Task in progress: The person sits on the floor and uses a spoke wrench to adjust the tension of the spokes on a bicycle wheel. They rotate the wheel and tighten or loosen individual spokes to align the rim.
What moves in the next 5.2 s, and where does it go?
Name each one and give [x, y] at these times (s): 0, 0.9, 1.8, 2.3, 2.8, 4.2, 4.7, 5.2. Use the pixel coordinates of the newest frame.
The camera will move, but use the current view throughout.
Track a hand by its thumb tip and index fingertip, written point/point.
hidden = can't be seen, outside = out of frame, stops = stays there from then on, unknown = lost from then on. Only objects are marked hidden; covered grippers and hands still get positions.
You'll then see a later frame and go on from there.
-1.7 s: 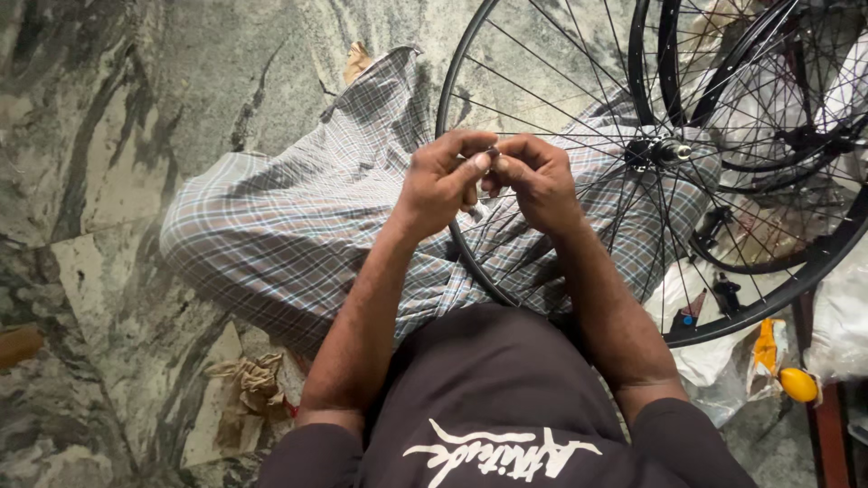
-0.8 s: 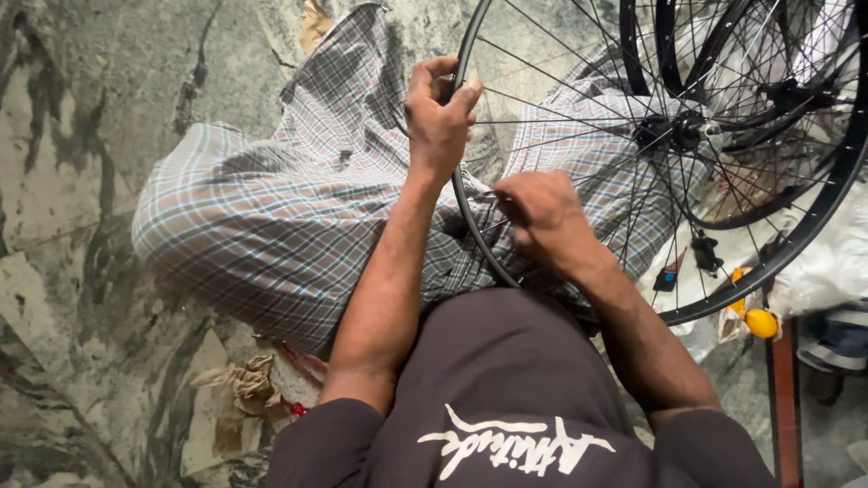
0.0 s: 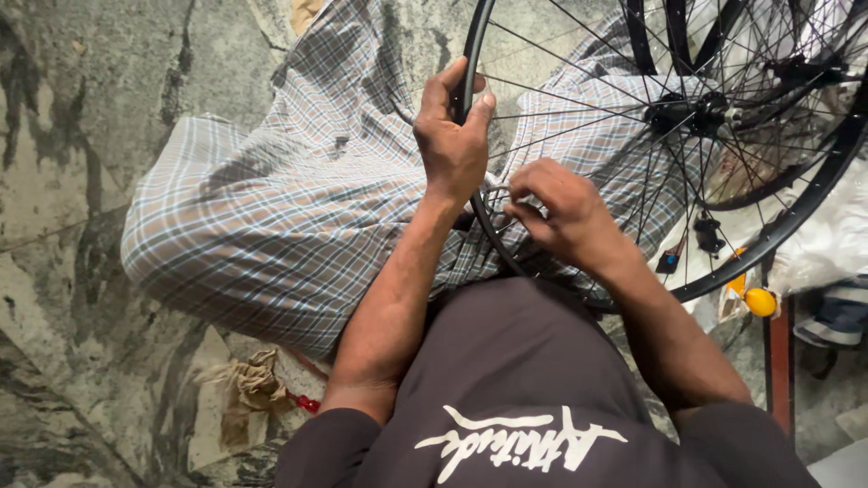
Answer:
small round metal spoke wrench: [507, 199] [495, 204] [506, 201] [506, 214] [504, 208] [530, 185] [513, 194] [503, 199]
left hand: [487, 97]/[464, 65] [464, 81]/[459, 67] [478, 88]/[455, 65] [482, 92]/[454, 61] [484, 91]/[461, 60] [456, 88]/[453, 77] [474, 84]/[466, 69] [470, 84]/[462, 69]
right hand: [507, 213]/[516, 198] [508, 210]/[493, 183] [502, 218]/[503, 180] [501, 218]/[506, 201] [502, 230]/[500, 196] [522, 204]/[538, 187] [502, 207]/[520, 194] [496, 206]/[512, 193]

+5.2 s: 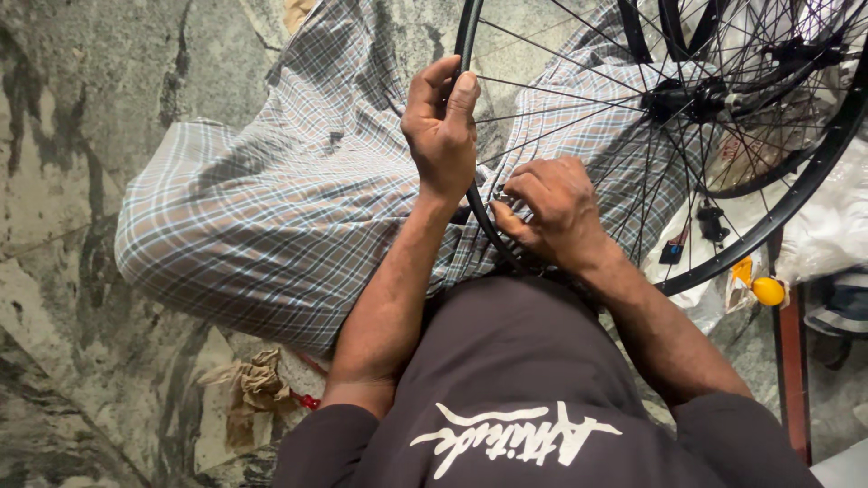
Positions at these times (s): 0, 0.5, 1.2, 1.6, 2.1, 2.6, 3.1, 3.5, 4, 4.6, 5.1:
black spoked bicycle wheel: [678, 100] [683, 102] [688, 110] [692, 110] [688, 118] [683, 115] [688, 115] [680, 110] [679, 110] [687, 111] [689, 115]
small round metal spoke wrench: [503, 197] [513, 194] [488, 192] [502, 202] [492, 190] [490, 169] [486, 172] [484, 187] [481, 180] [492, 200] [485, 198]
left hand: [469, 80]/[461, 65] [465, 80]/[459, 65] [467, 83]/[461, 68] [446, 79]/[455, 71] [438, 88]/[446, 81] [431, 83]/[439, 89] [469, 108]/[462, 90] [463, 71]/[447, 38] [429, 61]/[450, 65] [427, 60]/[453, 65] [439, 62]/[455, 65]
right hand: [497, 204]/[513, 190] [512, 204]/[516, 188] [489, 195]/[501, 197] [510, 226]/[506, 209] [493, 203]/[495, 193] [499, 172]/[494, 159] [487, 182]/[491, 175] [489, 211]/[486, 195] [502, 208]/[484, 173] [497, 216]/[475, 184] [498, 220]/[480, 188]

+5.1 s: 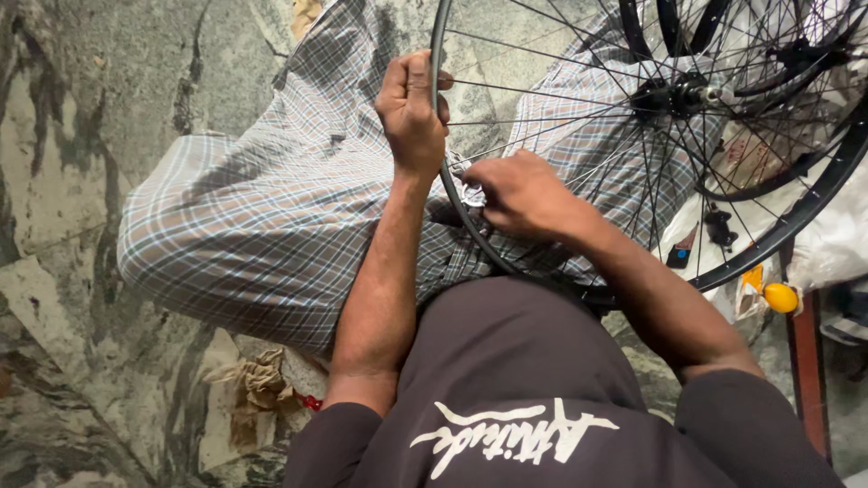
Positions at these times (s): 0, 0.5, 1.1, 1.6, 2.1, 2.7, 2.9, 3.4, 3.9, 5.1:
small round metal spoke wrench: [472, 191] [488, 189] [474, 196] [489, 195] [477, 184] [491, 173] [501, 170] [501, 184] [496, 185] [485, 206]
left hand: [418, 58]/[435, 60] [424, 62]/[436, 65] [423, 64]/[432, 54] [452, 55]/[437, 27] [404, 66]/[432, 46] [450, 135]/[457, 118] [464, 136]/[478, 128] [468, 142]/[477, 147] [426, 87]/[449, 104] [468, 87]/[442, 36]
right hand: [486, 212]/[466, 180] [497, 201]/[489, 186] [486, 190]/[484, 181] [489, 210]/[491, 193] [484, 204]/[481, 190] [501, 170]/[492, 156] [501, 171]/[500, 157] [494, 202]/[495, 173] [513, 189]/[501, 175] [498, 231]/[490, 214]

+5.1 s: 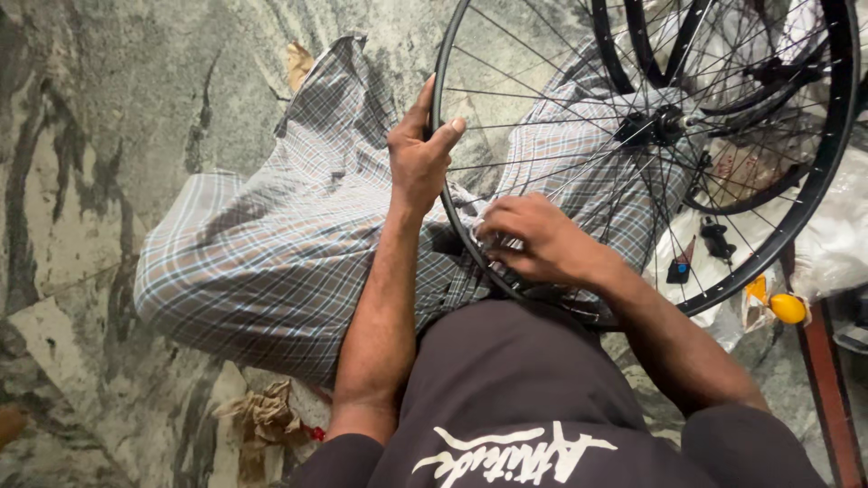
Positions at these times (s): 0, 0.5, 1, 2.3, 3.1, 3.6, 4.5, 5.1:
black spoked bicycle wheel: [647, 129] [645, 126] [643, 118] [637, 114] [640, 129] [634, 126] [641, 130] [640, 131]
small round metal spoke wrench: [481, 235] [480, 232] [485, 235] [482, 232] [481, 230] [490, 233] [466, 207] [472, 220]
left hand: [459, 123]/[433, 76] [459, 123]/[434, 74] [462, 113]/[430, 63] [443, 125]/[422, 83] [458, 116]/[435, 68] [454, 118]/[431, 70] [440, 112]/[421, 74] [452, 116]/[433, 77]
right hand: [495, 258]/[486, 242] [496, 223]/[490, 216] [489, 253]/[473, 222] [491, 245]/[473, 222] [487, 247]/[487, 232] [482, 236]/[491, 225] [465, 211]/[463, 201] [472, 230]/[468, 217]

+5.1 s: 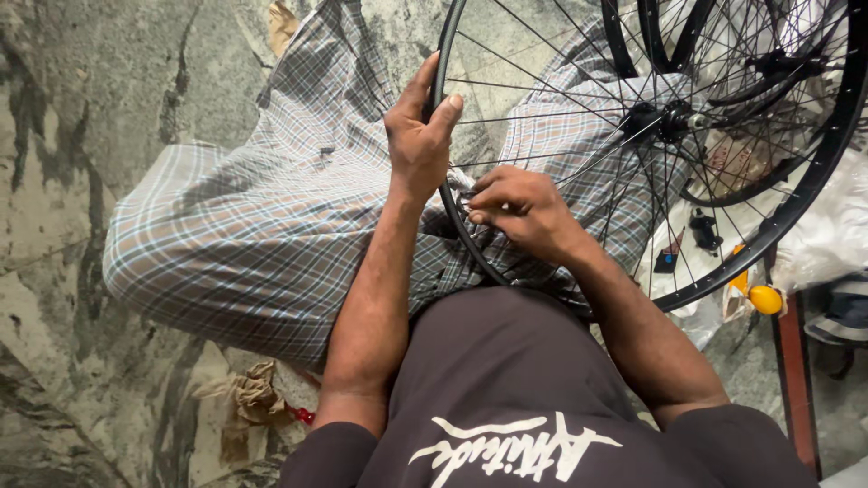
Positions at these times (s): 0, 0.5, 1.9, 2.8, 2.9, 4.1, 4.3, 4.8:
black spoked bicycle wheel: [655, 122] [656, 124] [658, 114] [656, 122] [656, 120] [645, 106] stops
left hand: [457, 95]/[439, 52] [458, 100]/[438, 55] [457, 94]/[438, 44] [463, 91]/[437, 37] [463, 94]/[438, 41] [438, 93]/[412, 44] [441, 88]/[413, 38] [450, 82]/[420, 26]
right hand: [473, 218]/[469, 205] [477, 210]/[488, 197] [476, 230]/[466, 193] [490, 221]/[493, 202] [481, 226]/[475, 197] [467, 224]/[471, 208] [472, 223]/[471, 208] [479, 212]/[486, 197]

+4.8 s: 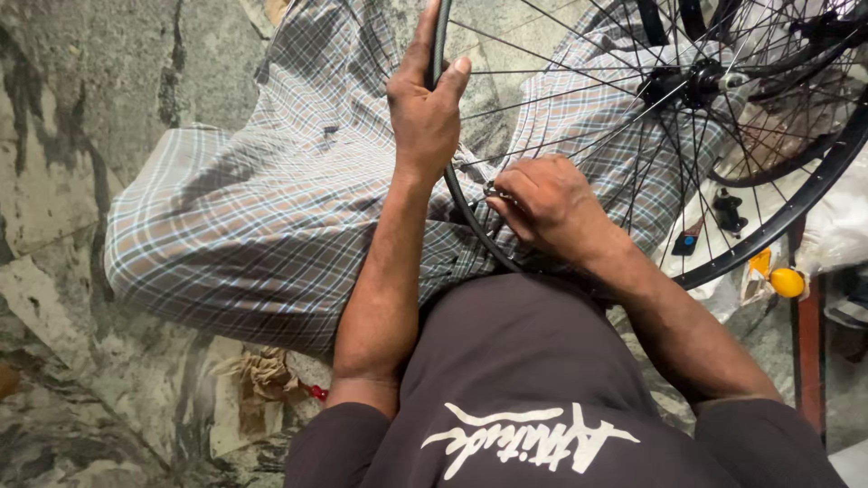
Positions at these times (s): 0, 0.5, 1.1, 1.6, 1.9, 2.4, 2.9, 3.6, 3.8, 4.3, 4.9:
black spoked bicycle wheel: [675, 85] [676, 87] [679, 84] [683, 95] [681, 103] [673, 96] [678, 100] [687, 94] [687, 100] stops
small round metal spoke wrench: [494, 191] [488, 196] [495, 192] [492, 211] [499, 214] [494, 213] [490, 211] [498, 215] [505, 213] [495, 220] [501, 219]
left hand: [467, 60]/outside [473, 59]/outside [471, 61]/outside [458, 51]/[442, 5] [453, 37]/[450, 22] [465, 75]/[443, 31] [480, 58]/outside [481, 59]/outside [485, 61]/outside [479, 72]/[454, 13] [480, 71]/[455, 10]
right hand: [494, 199]/[501, 184] [487, 205]/[496, 190] [499, 203]/[501, 186] [489, 219]/[491, 196] [501, 233]/[490, 206] [532, 213]/[510, 196] [506, 207]/[495, 188] [512, 232]/[502, 216] [502, 225]/[498, 193] [504, 237]/[491, 202] [503, 239]/[496, 208]

